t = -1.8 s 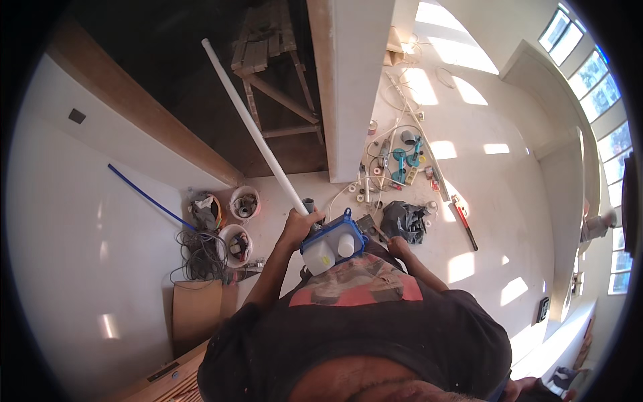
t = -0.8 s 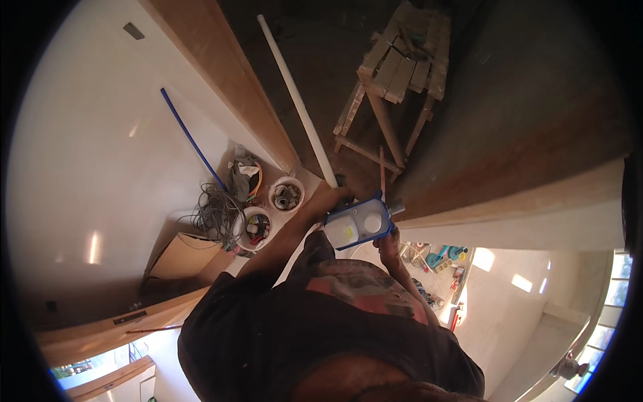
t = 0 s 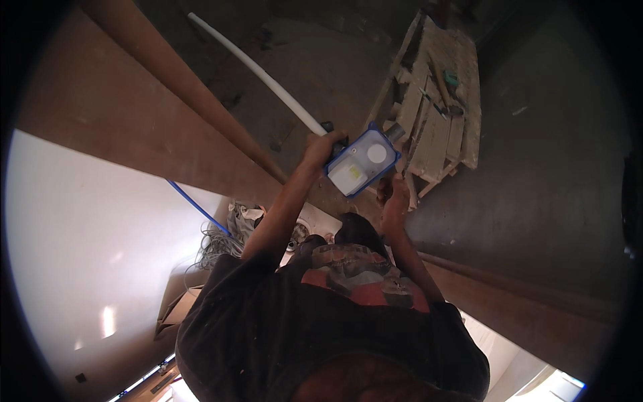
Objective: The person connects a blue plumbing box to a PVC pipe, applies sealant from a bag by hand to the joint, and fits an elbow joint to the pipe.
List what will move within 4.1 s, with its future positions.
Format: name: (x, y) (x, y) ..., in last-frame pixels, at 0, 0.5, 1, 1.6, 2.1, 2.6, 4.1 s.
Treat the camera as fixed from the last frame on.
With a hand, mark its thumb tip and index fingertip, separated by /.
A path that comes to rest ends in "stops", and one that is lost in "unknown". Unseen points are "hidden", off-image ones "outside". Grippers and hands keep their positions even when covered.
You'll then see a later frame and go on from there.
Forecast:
blue plumbing box with white cover: (362, 163) (373, 79) (382, 56) (336, 28) (295, 15) outside outside
long white PVC pipe: (265, 77) (275, 23) (289, 6) (241, 15) (201, 21) (194, 14) (171, 1)
gray elbow fitting: (328, 128) (338, 57) (351, 41) (304, 25) (265, 18) (250, 5) outside
thin hacksaw blade: (407, 163) (403, 75) (406, 43) outside outside outside outside
left hand: (344, 132)/(342, 139) (353, 59)/(350, 63) (364, 42)/(361, 45) (316, 21)/(314, 25) (276, 13)/(272, 18) (258, 1)/(257, 3) outside
right hand: (396, 175)/(385, 182) (386, 90)/(391, 97) (391, 61)/(399, 69) (355, 20)/(351, 29) (308, 8)/(310, 12) outside outside

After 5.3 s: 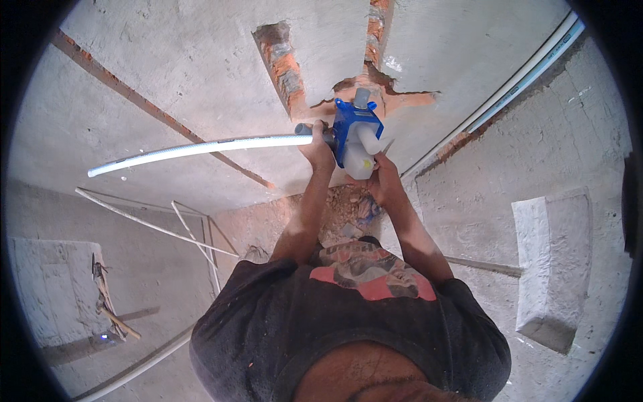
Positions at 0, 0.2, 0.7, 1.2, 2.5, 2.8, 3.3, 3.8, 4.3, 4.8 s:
blue plumbing box with white cover: (357, 136) (358, 128) (368, 113) (365, 103) stops
long white PVC pipe: (206, 148) (207, 140) (223, 136) (229, 134) (232, 140) (233, 142) (236, 139) (236, 140) (232, 144) (231, 145)
gray elbow fitting: (303, 130) (306, 121) (298, 132) (281, 126) (292, 121) (292, 120) (297, 118) (299, 117) (287, 118) (289, 111)
thin hacksaw blade: (385, 150) (394, 132) (407, 121) (411, 111) (414, 109) (411, 109) (417, 109) (416, 108) stops
left hand: (320, 122)/(317, 127) (323, 115)/(319, 118) (304, 116)/(309, 122) (289, 118)/(289, 119) (303, 116)/(300, 117) (303, 116)/(299, 117) (308, 115)/(304, 116) (312, 113)/(307, 115) (294, 115)/(289, 115) (298, 114)/(286, 108)
right hand: (376, 147)/(362, 147) (372, 142)/(364, 139) (381, 125)/(372, 124) (379, 110)/(369, 111) (381, 109)/(369, 105) (380, 108)/(367, 104) (378, 114)/(378, 102) (376, 115)/(373, 103) (383, 103)/(370, 101) (382, 102)/(371, 99)

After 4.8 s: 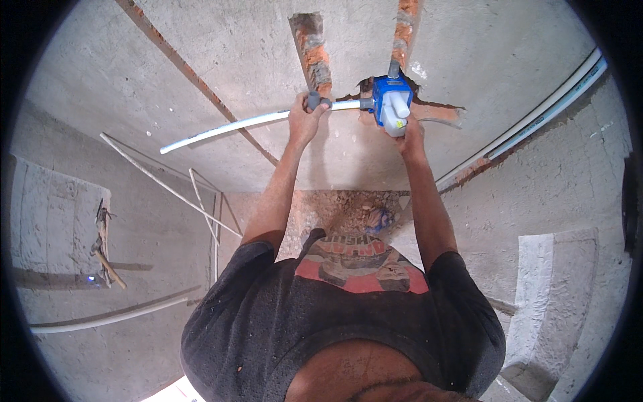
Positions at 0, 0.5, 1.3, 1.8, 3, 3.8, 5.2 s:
blue plumbing box with white cover: (392, 104) (394, 104) (393, 104) (392, 104) (392, 104) (393, 107) (363, 171)
long white PVC pipe: (256, 121) (259, 120) (257, 120) (256, 120) (255, 121) (256, 119) (242, 227)
gray elbow fitting: (316, 100) (322, 102) (326, 102) (327, 104) (326, 104) (327, 107) (301, 198)
thin hacksaw blade: (436, 117) (439, 119) (438, 117) (437, 119) (437, 118) (436, 120) (396, 165)
left hand: (324, 105)/(314, 98) (328, 106)/(315, 99) (324, 108)/(315, 89) (322, 113)/(318, 89) (323, 113)/(316, 90) (322, 115)/(318, 90) (299, 209)/(288, 186)
right hand: (406, 109)/(397, 105) (408, 110)/(401, 106) (406, 108)/(399, 105) (408, 109)/(399, 107) (405, 110)/(397, 107) (404, 113)/(398, 110) (374, 176)/(368, 175)

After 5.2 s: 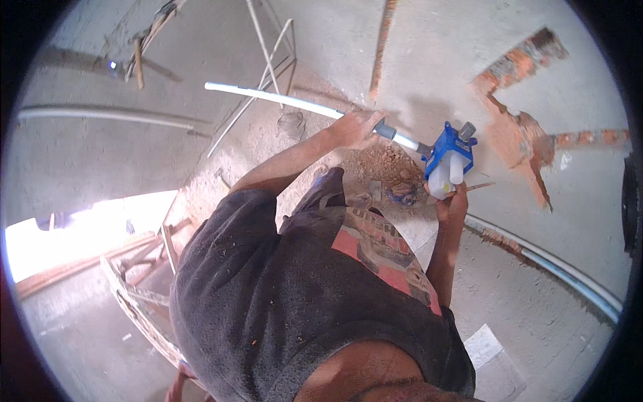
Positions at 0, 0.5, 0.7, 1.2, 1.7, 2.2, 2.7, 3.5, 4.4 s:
blue plumbing box with white cover: (449, 161) (391, 155) (368, 149) (348, 138) stops
long white PVC pipe: (309, 107) (270, 180) (270, 190) (293, 175) (308, 173) stops
gray elbow fitting: (385, 131) (333, 166) (321, 168) (322, 156) (333, 153) stops
thin hacksaw blade: (476, 187) (426, 157) (401, 142) (370, 129) (368, 124) (357, 155) (334, 152) (331, 152) (330, 149)
left hand: (374, 137)/(385, 111) (328, 175)/(326, 153) (318, 175)/(314, 157) (322, 161)/(316, 150) (334, 157)/(328, 148) (335, 158)/(329, 150) stops
right hand: (455, 176)/(450, 169) (405, 163)/(402, 161) (383, 151)/(382, 153) (358, 137)/(363, 139) (362, 131)/(366, 134) (350, 162)/(353, 162) (343, 166)/(345, 166) stops

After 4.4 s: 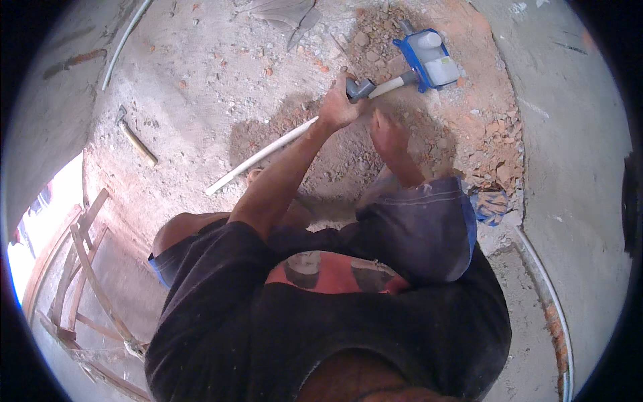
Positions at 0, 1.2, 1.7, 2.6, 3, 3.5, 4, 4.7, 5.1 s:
gray elbow fitting: (359, 89) (357, 90) (360, 91) (358, 90) (359, 91) (316, 79) (308, 69) stops
thin hacksaw blade: (352, 68) (352, 68) (355, 66) (355, 72) (354, 72) (354, 75) (354, 77) (351, 71) (356, 82)
left hand: (365, 100)/(351, 81) (362, 99)/(349, 81) (363, 103)/(351, 85) (362, 100)/(349, 82) (363, 99)/(351, 81) (325, 84)/(305, 70) (363, 116)/(358, 103) (360, 106)/(357, 100) (353, 106)/(353, 99)

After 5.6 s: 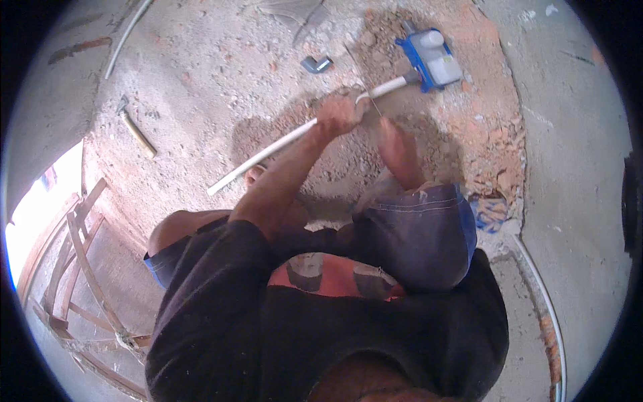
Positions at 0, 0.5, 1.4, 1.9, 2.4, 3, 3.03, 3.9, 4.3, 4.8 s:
blue plumbing box with white cover: (430, 59) (433, 57) (429, 42) (428, 39) (426, 45) (421, 38) (421, 38) (420, 38) stops
long white PVC pipe: (302, 130) (298, 122) (281, 114) (280, 116) (289, 133) (269, 111) (269, 113) (276, 121) (268, 111) (272, 118)
thin hacksaw blade: (363, 80) (364, 75) (367, 71) (361, 63) (365, 75) (354, 61) (358, 68) (349, 55) (346, 54) (362, 75)
left hand: (361, 106)/(361, 99) (368, 100)/(361, 92) (361, 77)/(351, 73) (362, 80)/(353, 73) (365, 86)/(353, 80) (355, 74)/(347, 73) (356, 75)/(348, 73) (358, 78)/(351, 76) (358, 73)/(351, 71) (356, 69)/(346, 66)
right hand: (383, 134)/(383, 127) (384, 129)/(385, 125) (395, 117)/(396, 112) (390, 111)/(390, 109) (394, 111)/(393, 106) (382, 111)/(380, 107) (386, 114)/(383, 110) (381, 104)/(376, 94) (373, 97)/(370, 87) (394, 116)/(392, 108)

